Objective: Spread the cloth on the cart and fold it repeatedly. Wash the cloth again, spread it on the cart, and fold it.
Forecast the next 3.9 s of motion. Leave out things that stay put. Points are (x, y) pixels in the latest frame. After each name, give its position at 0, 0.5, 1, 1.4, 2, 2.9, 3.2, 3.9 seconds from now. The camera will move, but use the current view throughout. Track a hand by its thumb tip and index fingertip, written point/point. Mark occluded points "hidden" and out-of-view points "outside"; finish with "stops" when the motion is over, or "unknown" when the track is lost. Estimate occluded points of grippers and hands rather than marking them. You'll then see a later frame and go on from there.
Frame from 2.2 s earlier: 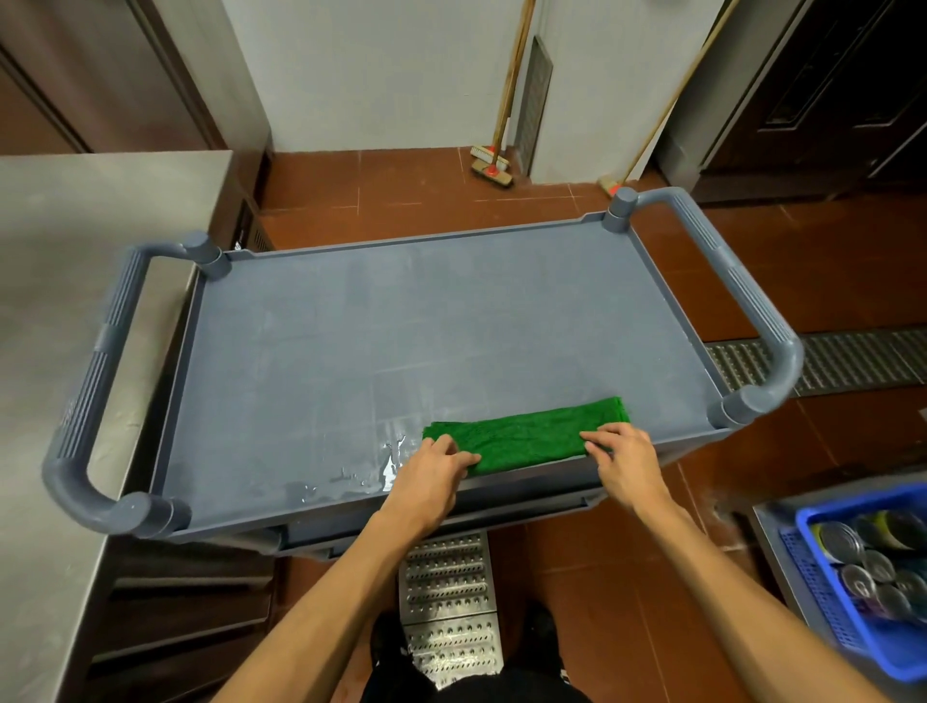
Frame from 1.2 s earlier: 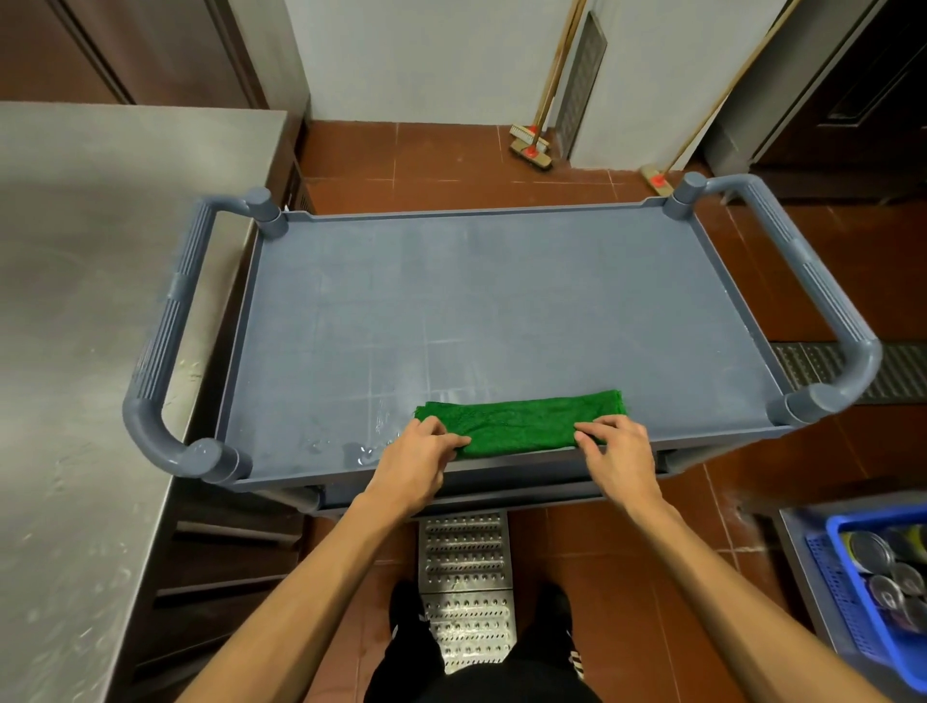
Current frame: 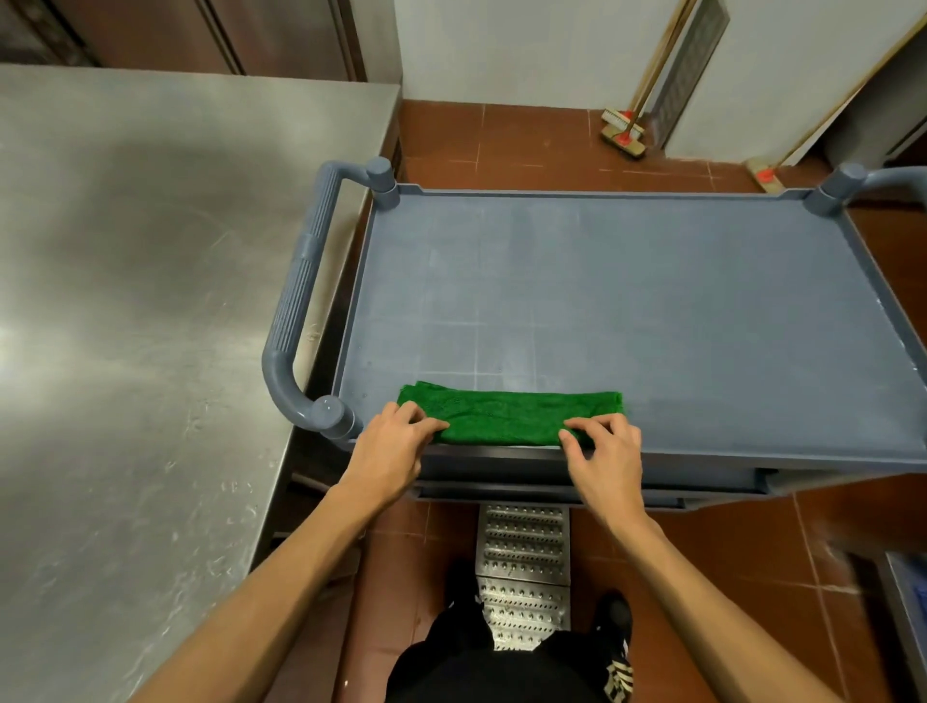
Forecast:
green cloth: (508, 415) (454, 416) (434, 420) (442, 418) (433, 434) outside outside hidden
left hand: (423, 436)/(446, 416) (351, 465)/(380, 426) (341, 453)/(363, 424) (355, 440)/(373, 419) (339, 454)/(348, 442) outside outside unknown
right hand: (566, 430)/(570, 421) (506, 438)/(513, 420) (491, 453)/(492, 431) (508, 426)/(503, 418) (492, 408)/(485, 410) outside outside unknown

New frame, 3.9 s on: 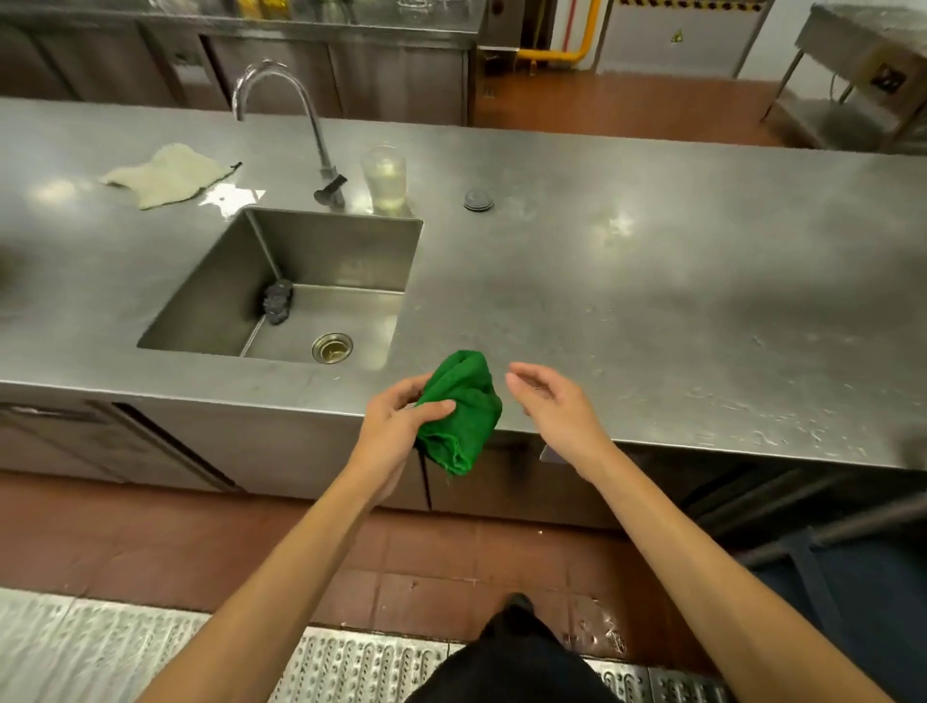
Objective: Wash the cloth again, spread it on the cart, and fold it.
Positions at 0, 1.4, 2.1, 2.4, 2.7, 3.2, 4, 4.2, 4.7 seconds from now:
green cloth: (462, 410) (305, 218) (272, 196) (284, 203) (288, 200) (272, 191) (293, 205) (303, 210) (316, 229)
left hand: (451, 409)/(451, 383) (312, 241)/(329, 237) (277, 206)/(289, 201) (290, 222)/(274, 209) (288, 213)/(275, 206) (270, 212)/(265, 208) (287, 214)/(282, 196) (295, 219)/(291, 200) (304, 240)/(301, 213)
right hand: (506, 378)/(504, 370) (313, 189)/(315, 186) (297, 201)/(277, 158) (293, 210)/(297, 188) (299, 220)/(304, 215) (306, 205)/(294, 157) (304, 216)/(305, 206) (299, 228)/(312, 225) (308, 248)/(319, 226)

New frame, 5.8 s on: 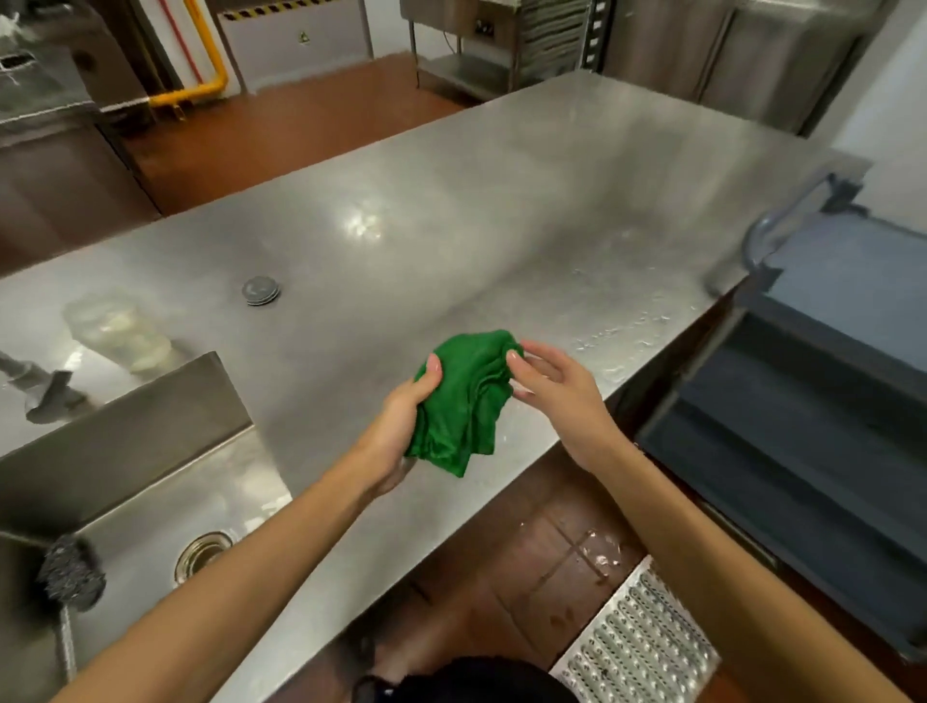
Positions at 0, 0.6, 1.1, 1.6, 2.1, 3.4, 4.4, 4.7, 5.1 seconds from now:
green cloth: (462, 397) (809, 440) (911, 430) outside outside outside outside outside (923, 355)
left hand: (441, 358)/(473, 372) (772, 411)/(774, 412) (901, 380)/(920, 370) (907, 317)/(922, 303) (913, 296)/(907, 294) (880, 329)/(899, 318) (889, 338)/(897, 332) (890, 338)/(888, 335) (883, 336)/(873, 338)
right hand: (510, 356)/(515, 345) (883, 407)/(809, 397) outside outside outside outside outside outside outside

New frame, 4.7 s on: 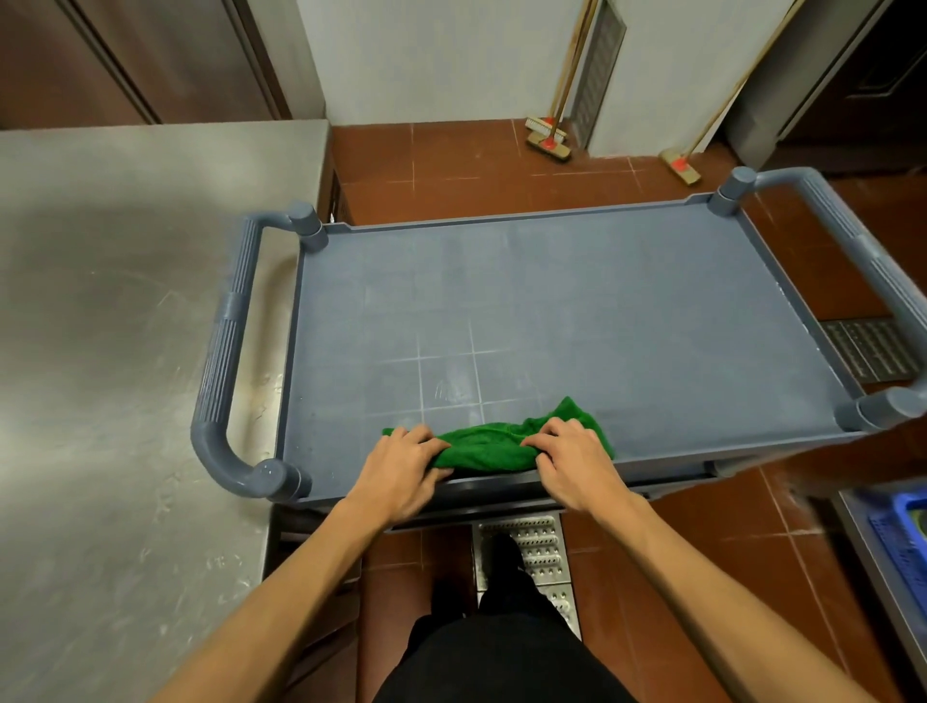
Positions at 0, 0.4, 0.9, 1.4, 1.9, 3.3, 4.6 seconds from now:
green cloth: (492, 448) (488, 456) (494, 458) (547, 449) (604, 443) (734, 414) (626, 584)
left hand: (451, 465)/(449, 442) (442, 475)/(439, 463) (455, 485)/(453, 452) (510, 476)/(504, 444) (567, 465)/(556, 438) (705, 421)/(693, 399) (619, 527)/(618, 579)
right hand: (540, 449)/(521, 437) (527, 460)/(518, 443) (524, 471)/(526, 447) (587, 462)/(579, 440) (649, 453)/(638, 432) (783, 430)/(774, 416) (718, 539)/(708, 524)

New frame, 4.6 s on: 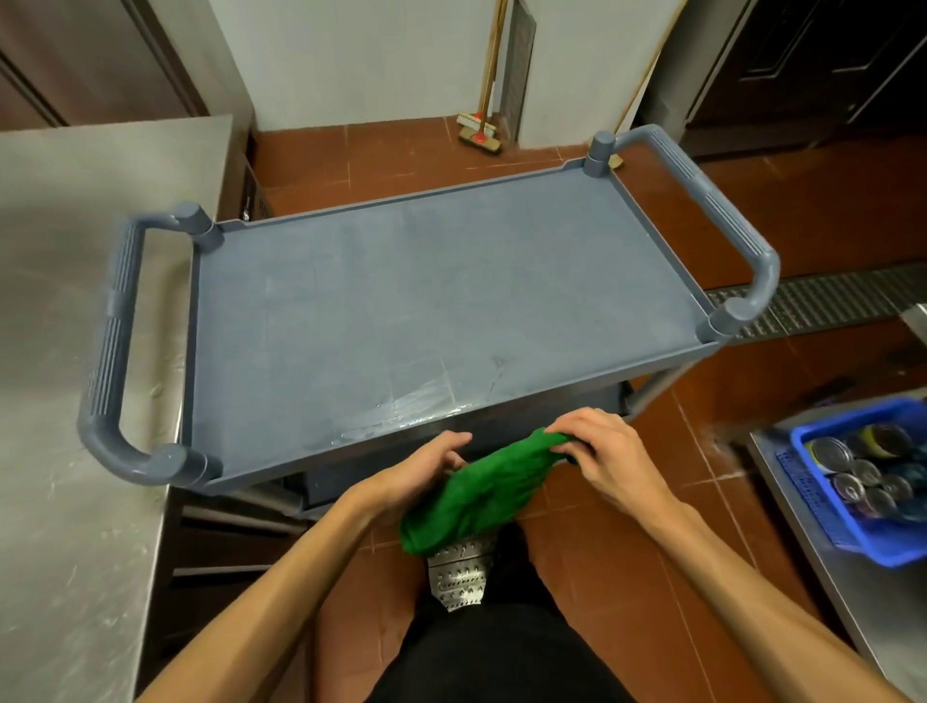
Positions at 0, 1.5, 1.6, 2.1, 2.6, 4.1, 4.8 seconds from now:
green cloth: (481, 493) (513, 508) (510, 505) (484, 487) (463, 491) (363, 351) (367, 363)
left hand: (471, 443)/(475, 490) (476, 511)/(480, 488) (472, 508)/(475, 489) (451, 490)/(452, 484) (429, 502)/(417, 489) (325, 376)/(328, 360) (328, 384)/(334, 367)
right hand: (562, 446)/(550, 433) (561, 525)/(554, 495) (559, 517)/(556, 492) (528, 487)/(529, 477) (496, 469)/(492, 463) (403, 347)/(392, 336) (412, 359)/(394, 356)

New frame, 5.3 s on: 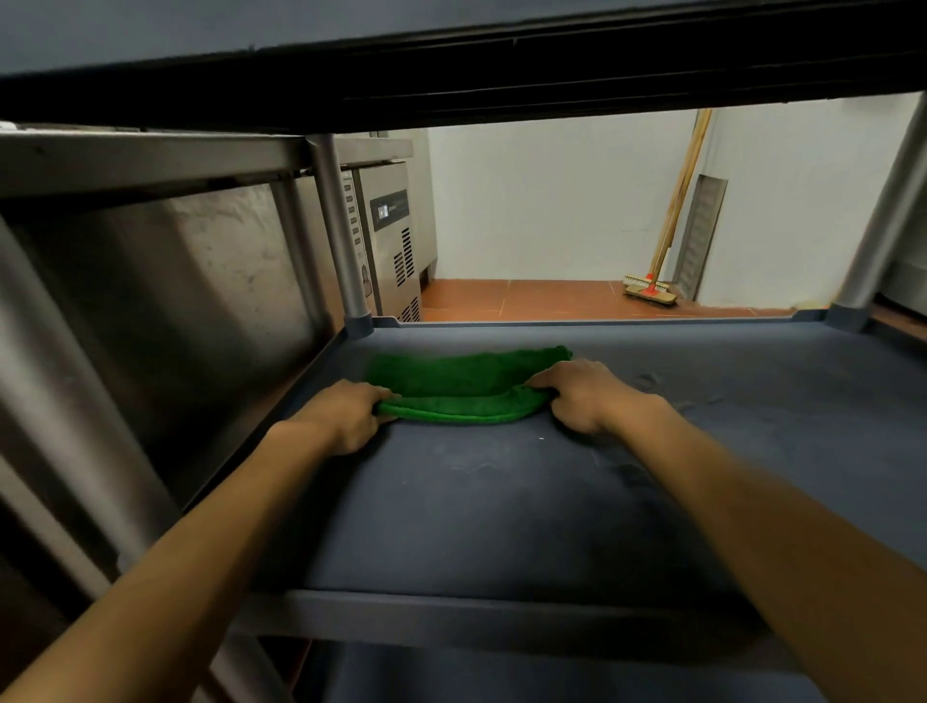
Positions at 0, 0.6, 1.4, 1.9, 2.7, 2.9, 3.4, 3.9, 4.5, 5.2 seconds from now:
green cloth: (461, 386) (463, 425) (474, 519) (483, 578) (477, 461) (470, 448) (479, 476) (488, 491) (498, 446) (602, 307)
left hand: (386, 411)/(399, 396) (384, 465)/(389, 435) (360, 607)/(373, 531) (334, 696)/(382, 579) (378, 519)/(390, 463) (375, 497)/(385, 447) (387, 511)/(391, 485) (386, 469)/(382, 492) (387, 382)/(398, 400) (529, 270)/(517, 282)
right hand: (560, 394)/(520, 385) (580, 440)/(529, 418) (614, 555)/(567, 500) (658, 652)/(595, 586) (572, 502)/(579, 485) (556, 477)/(577, 472) (584, 488)/(589, 471) (612, 484)/(615, 486) (620, 406)/(626, 412) (687, 244)/(689, 241)

